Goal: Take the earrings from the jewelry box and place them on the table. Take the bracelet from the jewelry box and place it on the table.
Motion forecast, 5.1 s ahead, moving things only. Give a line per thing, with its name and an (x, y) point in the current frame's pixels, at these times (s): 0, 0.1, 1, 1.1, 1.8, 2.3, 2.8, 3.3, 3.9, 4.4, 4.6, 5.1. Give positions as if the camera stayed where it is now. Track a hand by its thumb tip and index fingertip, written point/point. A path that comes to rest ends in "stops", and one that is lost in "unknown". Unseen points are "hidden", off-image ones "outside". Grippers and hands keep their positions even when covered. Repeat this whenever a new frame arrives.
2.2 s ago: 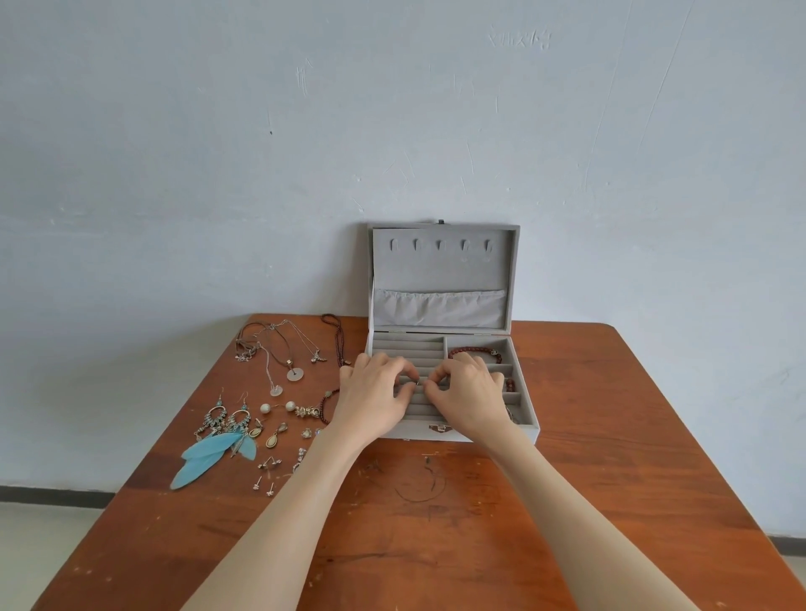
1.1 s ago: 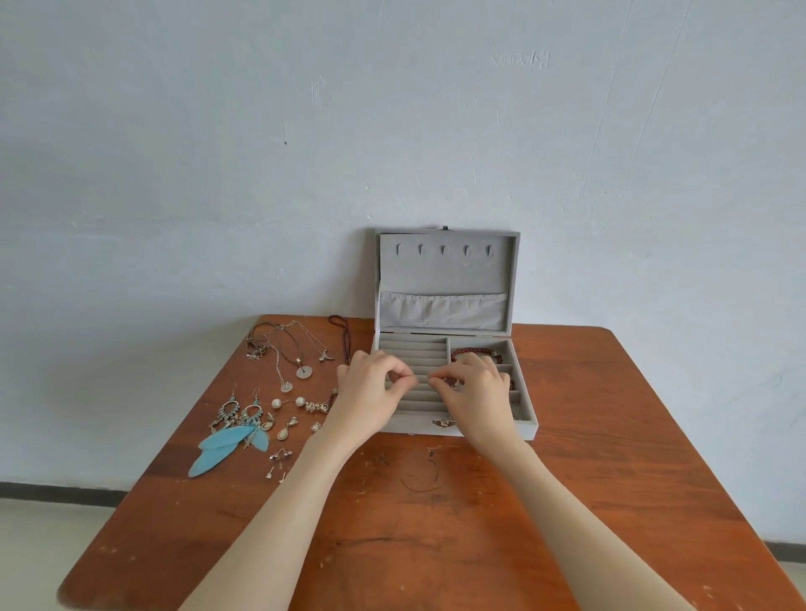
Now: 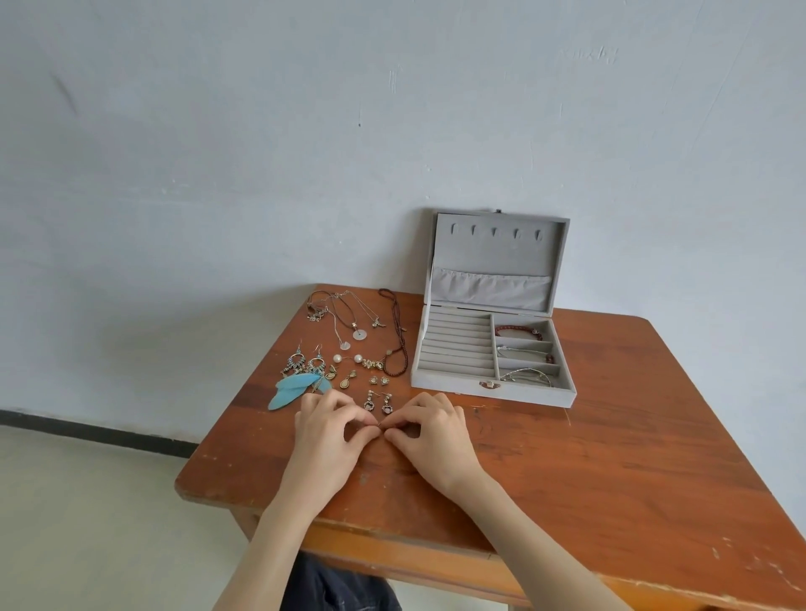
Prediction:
red beaded bracelet: (518, 331) (518, 331) (518, 331) (518, 331) (519, 320) (524, 320) (461, 424) stops
left hand: (378, 424)/(376, 420) (376, 421)/(376, 414) (497, 330)/(500, 319) (504, 322)/(508, 315) (512, 316)/(509, 301) (508, 303)/(512, 301) (444, 396)/(442, 398) (435, 419)/(432, 416) (502, 347)/(507, 331) (506, 361)/(500, 351) (505, 361)/(502, 353) (512, 354)/(509, 349)
right hand: (386, 421)/(376, 417) (386, 422)/(377, 417) (548, 329)/(539, 326) (550, 321)/(539, 321) (532, 308)/(531, 310) (541, 312)/(533, 308) (474, 404)/(475, 403) (469, 402)/(467, 396) (546, 347)/(539, 343) (540, 348)/(529, 352) (539, 356)/(530, 363) (528, 387)/(539, 379)

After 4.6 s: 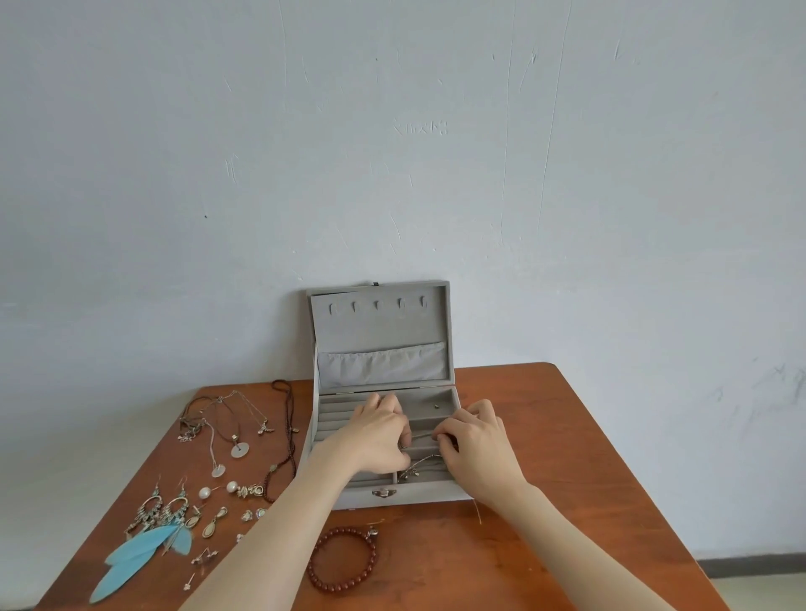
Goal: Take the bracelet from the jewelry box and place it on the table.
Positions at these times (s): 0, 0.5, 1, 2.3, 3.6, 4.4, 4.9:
pale bracelet with red bead and charms: (423, 438) (423, 449) (412, 430) (434, 532) (434, 540) stops
silver bangle with charms: (424, 462) (424, 462) (424, 462) (424, 462) (433, 458) (405, 483) outside
left hand: (407, 450)/(405, 439) (413, 440)/(411, 433) (422, 401)/(421, 405) (413, 508)/(409, 520) (425, 448)/(413, 441) (381, 470)/(386, 465) (310, 602)/(309, 608)
right hand: (442, 437)/(436, 445) (438, 475)/(445, 466) (420, 432)/(424, 415) (462, 510)/(457, 509) (450, 441)/(456, 436) (432, 483)/(428, 485) (372, 592)/(360, 601)

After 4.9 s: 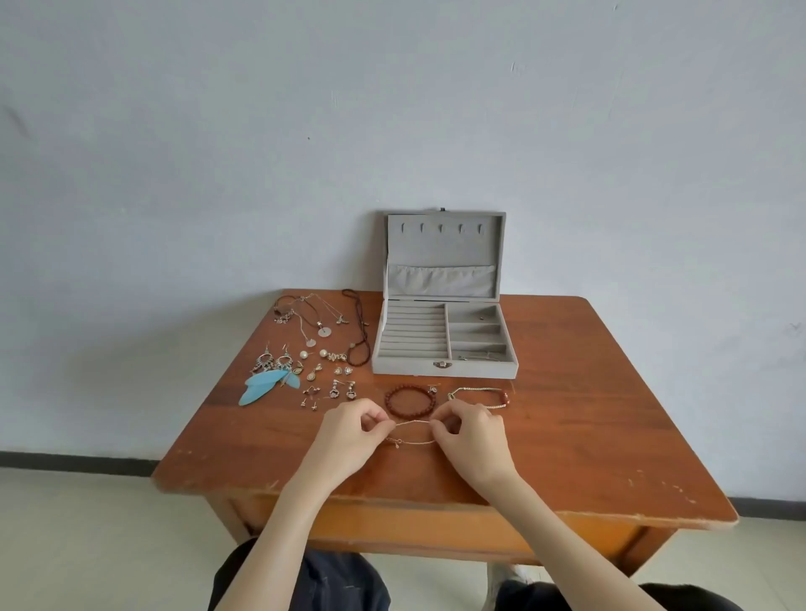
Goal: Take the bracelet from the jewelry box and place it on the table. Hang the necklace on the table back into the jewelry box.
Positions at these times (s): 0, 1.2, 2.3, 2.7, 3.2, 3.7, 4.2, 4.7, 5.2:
thin silver chain bracelet: (479, 355) (480, 356) (495, 313) (487, 341) (490, 414) (488, 430) (475, 435) (475, 435) hidden
left hand: (393, 417)/(392, 422) (470, 342)/(467, 342) (496, 290)/(500, 300) (469, 316)/(476, 323) (478, 396)/(475, 399) (469, 407)/(461, 405) (439, 397)/(435, 383) (297, 345)/(303, 339) (290, 330)/(307, 316)
right hand: (435, 419)/(427, 423) (494, 345)/(495, 346) (485, 334)/(478, 335) (500, 343)/(488, 358) (506, 396)/(507, 406) (513, 415)/(509, 419) (495, 397)/(494, 390) (376, 334)/(375, 328) (315, 317)/(328, 314)

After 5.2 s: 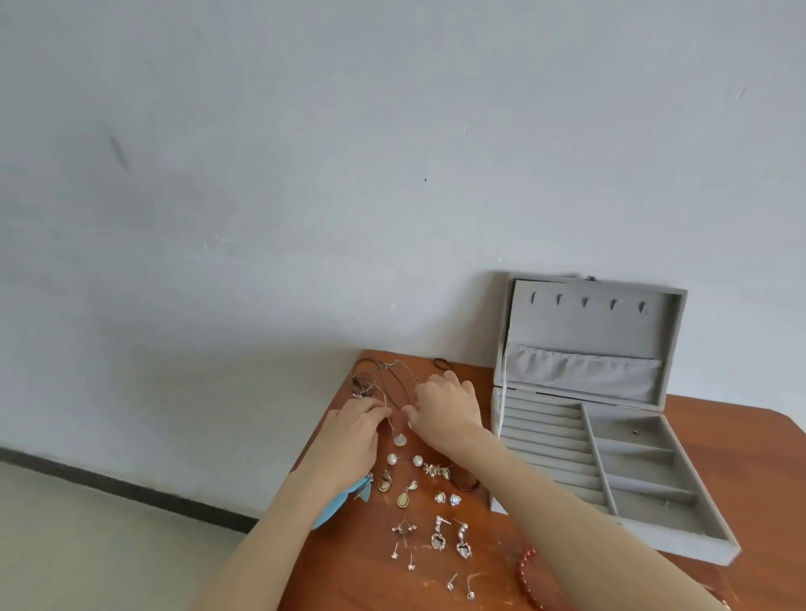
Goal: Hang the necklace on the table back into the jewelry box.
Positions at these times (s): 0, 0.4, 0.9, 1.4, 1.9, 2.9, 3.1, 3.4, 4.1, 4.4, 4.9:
brown cord necklace with round pendant: (382, 374) (395, 373) (427, 321) (462, 297) (481, 314) (532, 309) (517, 312) (519, 306) (559, 301) (553, 300) (536, 306)
left hand: (375, 416)/(394, 396) (376, 410)/(398, 395) (436, 330)/(433, 334) (413, 322)/(419, 329) (419, 340)/(421, 340) (430, 358)/(431, 363) (493, 323)/(478, 292) (554, 300)/(555, 287) (549, 285)/(541, 321) (546, 290)/(520, 311) (516, 303)/(509, 337)
right hand: (406, 400)/(419, 395) (410, 373)/(412, 378) (433, 305)/(431, 309) (498, 264)/(502, 271) (557, 272)/(551, 271) (551, 237)/(554, 244) (526, 241)/(530, 251) (535, 232)/(540, 239) (598, 291)/(591, 317) (578, 291)/(589, 319) (569, 310)/(583, 336)

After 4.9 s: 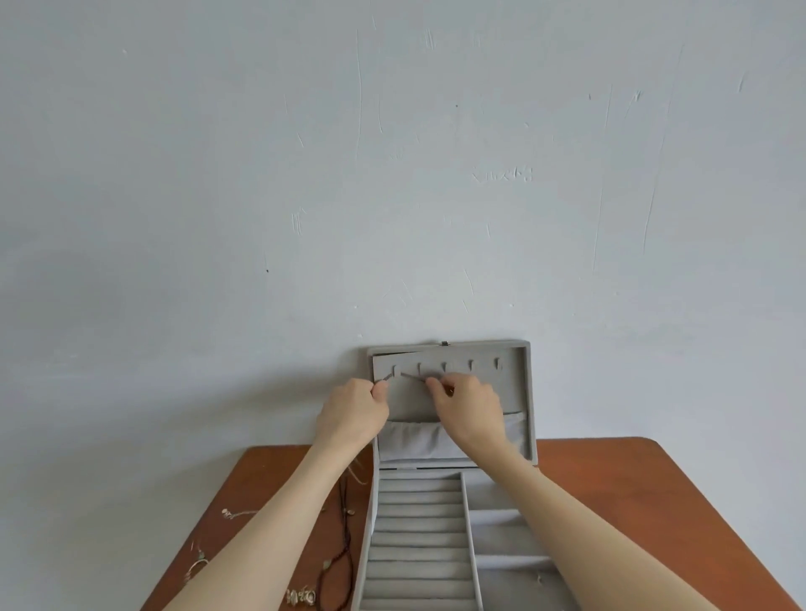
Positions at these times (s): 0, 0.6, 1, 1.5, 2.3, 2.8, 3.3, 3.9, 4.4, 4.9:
brown cord necklace with round pendant: (404, 377) (428, 389) (415, 394) (405, 401) (401, 392) (398, 394) stops
silver necklace with whale-tail pendant: (298, 510) (298, 510) (298, 510) (298, 510) (298, 510) (298, 510) (298, 510) (304, 505) (301, 487) (335, 456)
left hand: (381, 379)/(376, 417) (401, 378)/(405, 372) (399, 398)/(391, 387) (387, 413)/(402, 403) (389, 420)/(396, 397) (395, 412)/(403, 408) (327, 438)/(340, 420) (294, 498)/(299, 489) (275, 475)/(285, 484) (279, 474)/(294, 479)
right hand: (433, 377)/(444, 404) (457, 402)/(457, 423) (435, 389)/(433, 392) (421, 407)/(419, 391) (408, 419)/(409, 428) (415, 424)/(406, 408) (383, 440)/(374, 416) (311, 495)/(323, 490) (320, 467)/(323, 468) (346, 445)/(330, 446)

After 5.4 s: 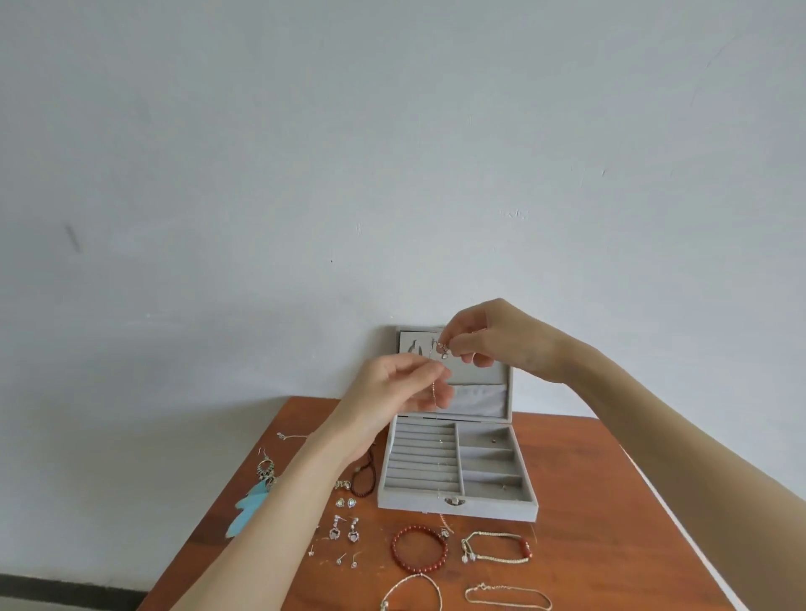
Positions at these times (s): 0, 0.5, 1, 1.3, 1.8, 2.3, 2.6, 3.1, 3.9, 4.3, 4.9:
silver necklace with whale-tail pendant: (442, 353) (525, 406) (542, 412) (496, 413) (509, 395) (493, 410) (454, 380) (440, 339) (448, 363) (439, 373) (436, 373)
left hand: (438, 366)/(451, 376) (423, 391)/(437, 395) (392, 415)/(405, 422) (424, 443)/(444, 424) (483, 448)/(496, 457) (450, 384)/(458, 403) (445, 355)/(440, 364) (427, 327)/(420, 343) (431, 362)/(434, 359) (425, 376)/(428, 378) (425, 376)/(430, 374)
right hand: (450, 348)/(439, 355) (510, 398)/(519, 402) (519, 379)/(536, 406) (469, 389)/(473, 403) (478, 370)/(493, 392) (478, 399)/(474, 405) (453, 370)/(452, 387) (447, 339)/(461, 360) (452, 370)/(448, 376) (445, 373)/(440, 371) (444, 379)/(437, 372)

